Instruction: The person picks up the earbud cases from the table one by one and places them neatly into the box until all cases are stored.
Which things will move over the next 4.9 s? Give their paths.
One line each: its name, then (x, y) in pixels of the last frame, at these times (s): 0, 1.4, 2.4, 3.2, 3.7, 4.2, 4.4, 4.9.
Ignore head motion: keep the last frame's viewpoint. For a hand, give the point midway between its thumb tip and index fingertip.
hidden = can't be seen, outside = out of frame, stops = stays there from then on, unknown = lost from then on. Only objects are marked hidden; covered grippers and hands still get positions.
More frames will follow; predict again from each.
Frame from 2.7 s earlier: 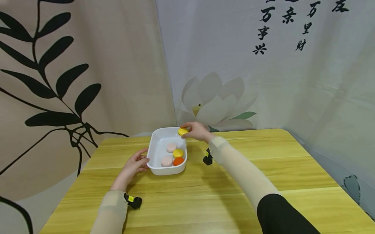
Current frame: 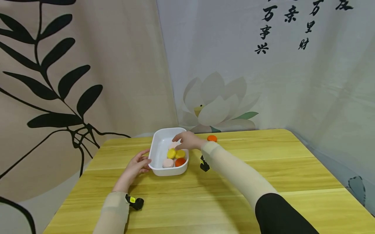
right hand: (171, 145) (211, 136) (208, 137) (209, 139) (211, 140) (211, 140) (210, 140) (212, 137)

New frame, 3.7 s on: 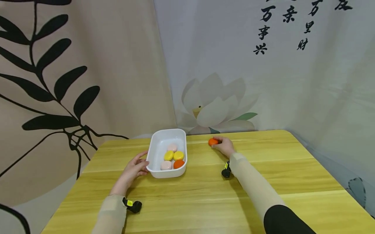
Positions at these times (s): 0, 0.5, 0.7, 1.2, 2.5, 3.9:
orange earbud case: (213, 142) (213, 142) (213, 142) (214, 139) (215, 131) (213, 127)
right hand: (209, 141) (209, 141) (209, 141) (210, 138) (211, 131) (209, 127)

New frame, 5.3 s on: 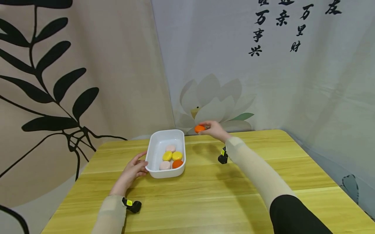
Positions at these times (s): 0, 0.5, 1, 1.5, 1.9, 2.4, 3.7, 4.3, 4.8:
orange earbud case: (200, 129) (192, 128) (187, 128) (181, 128) (178, 130) (175, 132) (172, 133) (170, 133) (168, 134)
right hand: (195, 129) (188, 128) (182, 128) (177, 128) (173, 130) (171, 133) (168, 134) (166, 134) (164, 134)

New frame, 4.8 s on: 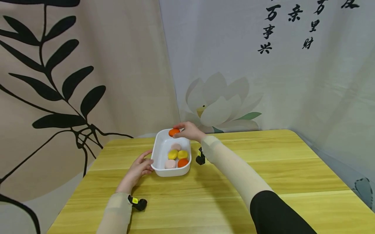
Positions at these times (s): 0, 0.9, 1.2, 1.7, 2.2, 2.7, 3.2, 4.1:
orange earbud case: (174, 133) (171, 136) (170, 137) (170, 142) (169, 148) (168, 153) (170, 156) (170, 157)
right hand: (170, 133) (166, 136) (165, 138) (165, 142) (164, 148) (164, 153) (165, 153) (174, 141)

